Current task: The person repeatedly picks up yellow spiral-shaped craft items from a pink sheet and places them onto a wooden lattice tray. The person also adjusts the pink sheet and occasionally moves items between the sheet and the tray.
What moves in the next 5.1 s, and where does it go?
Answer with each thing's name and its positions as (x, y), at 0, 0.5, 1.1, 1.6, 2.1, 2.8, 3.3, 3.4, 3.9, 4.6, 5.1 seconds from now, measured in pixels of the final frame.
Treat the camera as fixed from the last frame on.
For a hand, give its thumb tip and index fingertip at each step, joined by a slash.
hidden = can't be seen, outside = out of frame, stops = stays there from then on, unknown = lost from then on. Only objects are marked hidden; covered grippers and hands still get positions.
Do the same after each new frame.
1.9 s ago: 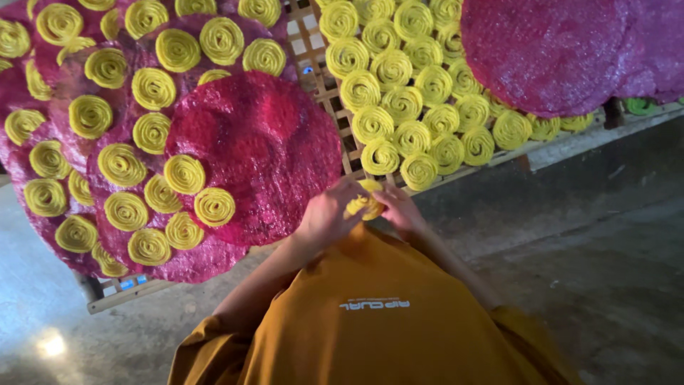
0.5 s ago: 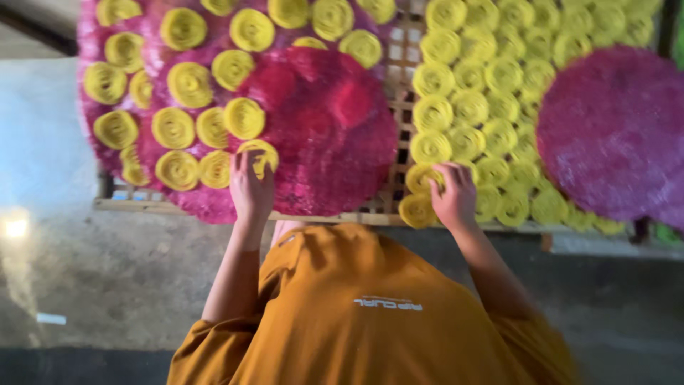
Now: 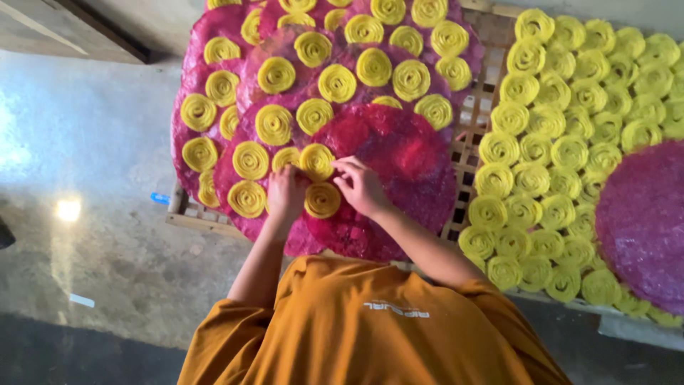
yellow spiral: (316, 161) (314, 160) (390, 98) (500, 14) (503, 19) stops
yellow spiral: (322, 200) (322, 200) (322, 200) (325, 156) (457, 34) (497, 51) stops
round red plastic sheet: (379, 180) (379, 180) (378, 180) (384, 162) (385, 163) (383, 161) (404, 159) (412, 152) (683, 174) (647, 193) outside
left hand: (302, 178)/(299, 172) (306, 186)/(296, 177) (301, 165)/(299, 164) (304, 155)/(299, 146) (312, 151)/(315, 151) (310, 152)/(311, 152) (369, 143)/(371, 140) (407, 154)/(410, 144) (435, 203)/(437, 188) (433, 214)/(430, 201) (417, 207)/(420, 193)
right hand: (336, 179)/(333, 165) (318, 168)/(319, 165) (411, 97)/(399, 86) (504, 10)/outside (479, 25)/(458, 32) (501, 45)/(513, 43) (415, 122)/(404, 111) (414, 143)/(411, 138) outside outside outside

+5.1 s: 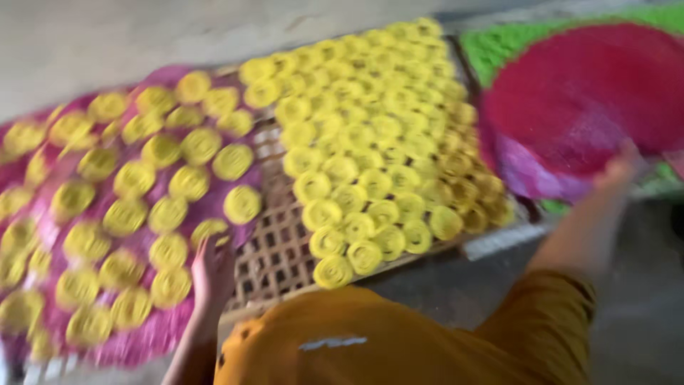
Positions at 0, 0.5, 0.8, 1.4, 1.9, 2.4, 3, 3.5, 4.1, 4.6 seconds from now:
round red plastic sheet: (588, 98) (497, 128) stops
round translucent pink sheet: (166, 203) (166, 203) (191, 196) (166, 168) (204, 138) (189, 129) (166, 206) stops
yellow spiral: (232, 161) (232, 161) (232, 161) (224, 129) (253, 108) (231, 96) (209, 169) (252, 143) (265, 108) (240, 101)
yellow spiral: (200, 145) (200, 145) (200, 145) (202, 118) (230, 95) (211, 89) (197, 165) (197, 165) (197, 164) (260, 147)
yellow spiral: (161, 151) (161, 151) (161, 151) (162, 125) (194, 99) (175, 92) (148, 180) stops
yellow spiral: (189, 183) (189, 183) (189, 183) (178, 158) (213, 126) (188, 126) (173, 196) stops
yellow spiral: (135, 179) (135, 179) (135, 179) (130, 144) (165, 120) (148, 103) (118, 210) stops
yellow spiral: (243, 203) (243, 203) (243, 203) (239, 174) (264, 144) (246, 135) (243, 207) stops
yellow spiral: (168, 214) (168, 214) (168, 214) (155, 189) (192, 151) (168, 152) (151, 229) stops
yellow spiral: (211, 234) (211, 234) (211, 234) (196, 211) (230, 172) (202, 177) (204, 239) stops
yellow spiral: (169, 251) (169, 251) (169, 251) (145, 226) (191, 185) (166, 190) (174, 270) stops
yellow spiral: (125, 215) (125, 215) (125, 215) (121, 184) (155, 146) (138, 134) (116, 253) stops
left hand: (229, 246)/(226, 233) (117, 225)/(102, 218) (131, 203)/(124, 200) (94, 156)/(98, 155) (140, 129)/(143, 135) (121, 109)/(126, 111) (86, 226)/(78, 218) (181, 171)/(166, 158) (187, 159)/(176, 146) (174, 160)/(170, 146)
right hand: (628, 129)/(679, 141) (279, 188)/(279, 174) (263, 179)/(266, 176) (248, 133)/(251, 133) (265, 130)/(279, 126) (249, 118)/(251, 111) (228, 188)/(225, 177) (268, 133)/(266, 136) (279, 110)/(279, 95) (256, 136)/(259, 137)

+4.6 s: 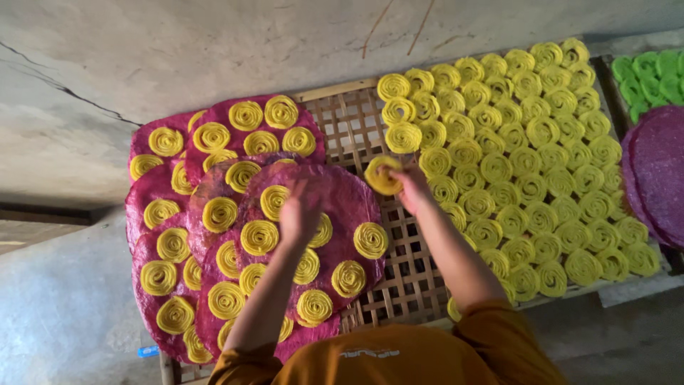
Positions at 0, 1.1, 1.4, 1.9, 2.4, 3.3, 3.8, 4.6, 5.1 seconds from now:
yellow spiral: (384, 174) (404, 165) (404, 165) (404, 165) (405, 168) (401, 161) stops
yellow spiral: (278, 202) (325, 213) (399, 196) (406, 198) (406, 198) (406, 198) (406, 198) (408, 188) (405, 188)
yellow spiral: (370, 240) (370, 240) (370, 240) (370, 240) (370, 240) (390, 245) (412, 213) stops
left hand: (320, 194)/(318, 179) (332, 211)/(326, 207) (366, 235)/(357, 216) (366, 243)/(365, 225) (366, 240)/(358, 223) (396, 258)/(391, 246) (329, 231)/(326, 222) (324, 233)/(321, 223) (316, 227)/(303, 213)
right hand: (389, 168)/(387, 166) (368, 209)/(353, 214) (401, 193)/(403, 187) (416, 166)/(419, 164) (411, 162)/(415, 161) (405, 231)/(390, 237) (420, 204)/(423, 192) (414, 179)/(420, 170) (415, 214)/(422, 204)

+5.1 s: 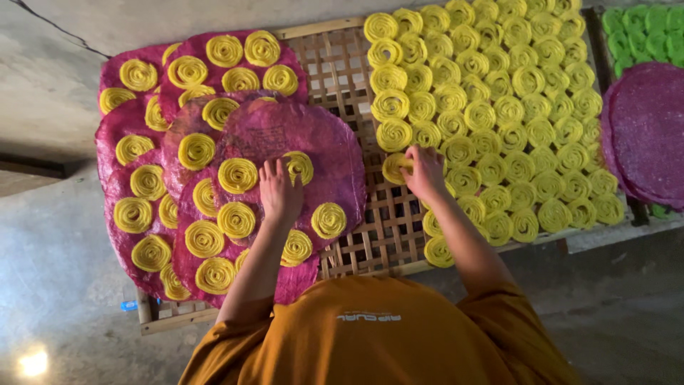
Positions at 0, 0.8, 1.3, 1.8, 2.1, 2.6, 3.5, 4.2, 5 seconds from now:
yellow spiral: (296, 168) (354, 199) (399, 197) (411, 192) stops
yellow spiral: (237, 175) (237, 175) (237, 175) (237, 175) (237, 175) (237, 175) (237, 175) (237, 175) (240, 160)
yellow spiral: (280, 213) (280, 213) (280, 213) (280, 213) (280, 213) (285, 213) (415, 248) (427, 251) (427, 251)
yellow spiral: (328, 220) (328, 220) (328, 220) (345, 244) (392, 238) (412, 226) (428, 221) stops
yellow spiral: (295, 247) (295, 247) (295, 247) (295, 247) (295, 247) (295, 247) (303, 244) (361, 159) (368, 24)
left hand: (298, 177)/(286, 162) (356, 199)/(351, 191) (323, 225)/(311, 205) (345, 235)/(343, 231) (301, 213)/(292, 203) (277, 206)/(266, 191) (288, 245)/(284, 228) (286, 201)/(276, 180) (224, 169)/(228, 164)
right hand: (401, 169)/(408, 157) (385, 191)/(364, 201) (399, 198)/(406, 183) (377, 232)/(365, 234) (392, 230)/(391, 221) (414, 217)/(422, 202) (418, 246)/(423, 232) (367, 164)/(367, 157) (373, 28)/(377, 4)

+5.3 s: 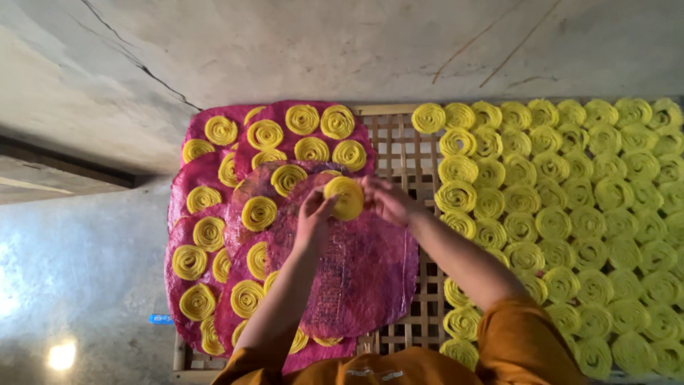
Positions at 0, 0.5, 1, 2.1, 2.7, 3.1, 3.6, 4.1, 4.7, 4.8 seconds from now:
round translucent pink sheet: (342, 257) (342, 257) (342, 257) (333, 254) (435, 210) outside outside stops
yellow spiral: (343, 198) (407, 152) (418, 152) stops
yellow spiral: (274, 284) (274, 284) (292, 288) (417, 174) stops
round translucent pink sheet: hidden hidden hidden hidden (343, 269) (343, 269) (343, 269) (343, 269) (335, 251) (335, 250)
yellow spiral: hidden hidden hidden hidden (347, 271) (347, 271) (344, 242) (379, 251) (408, 193) (411, 196)
left hand: (332, 197)/(334, 188) (273, 292)/(261, 271) (300, 290)/(295, 278) (338, 297)/(335, 285) (373, 295)/(372, 281) (342, 305)/(339, 295) (338, 240)/(321, 225) (372, 261)/(361, 241) (272, 230)/(270, 217) (271, 230)/(267, 218)
right hand: (368, 181)/(353, 187) (407, 148)/(413, 134) (355, 219)/(356, 219) (375, 219)/(384, 203) (531, 203)/(530, 199) outside (495, 252)/(493, 245) (383, 242)/(377, 238) (413, 193)/(420, 171) (414, 196)/(423, 174)

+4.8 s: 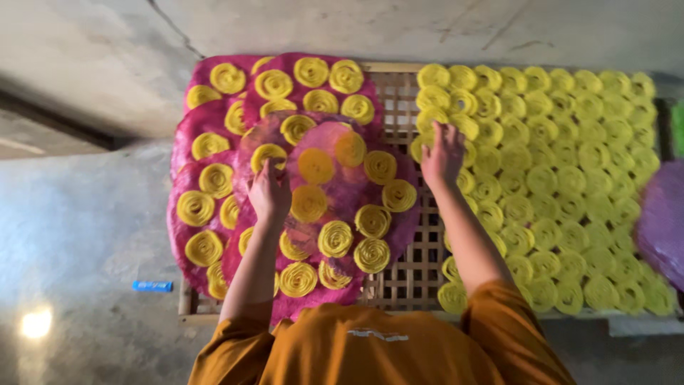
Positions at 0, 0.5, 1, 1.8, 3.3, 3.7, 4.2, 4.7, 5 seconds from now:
round translucent pink sheet: (351, 196) (328, 196) (329, 190) stops
yellow spiral: (423, 148) (440, 149) stops
yellow spiral: (349, 149) (327, 145) (406, 177) (448, 180) stops
yellow spiral: (379, 167) (379, 167) (379, 167) (373, 168) (458, 216) stops
yellow spiral: (399, 196) (399, 196) (399, 196) (399, 196) (445, 230) (428, 253) (444, 241) (471, 243) (471, 243)
yellow spiral: (372, 221) (372, 221) (372, 221) (372, 221) (375, 233) (373, 236) (380, 235) (410, 261) (449, 263)
left hand: (284, 175)/(280, 163) (324, 145)/(312, 129) (374, 183)/(364, 160) (370, 170)/(363, 159) (370, 239)/(371, 215) (367, 236)/(366, 218) (377, 236)/(377, 219) (402, 257)/(400, 233) (342, 242)/(342, 218)
right hand: (425, 149)/(436, 126) (384, 187)/(391, 174) (405, 171)/(406, 164) (409, 180)/(410, 176) (433, 227)/(437, 218) (423, 244)/(428, 239) (432, 225)/(438, 218) (417, 252)/(411, 243) (444, 262)/(448, 253)

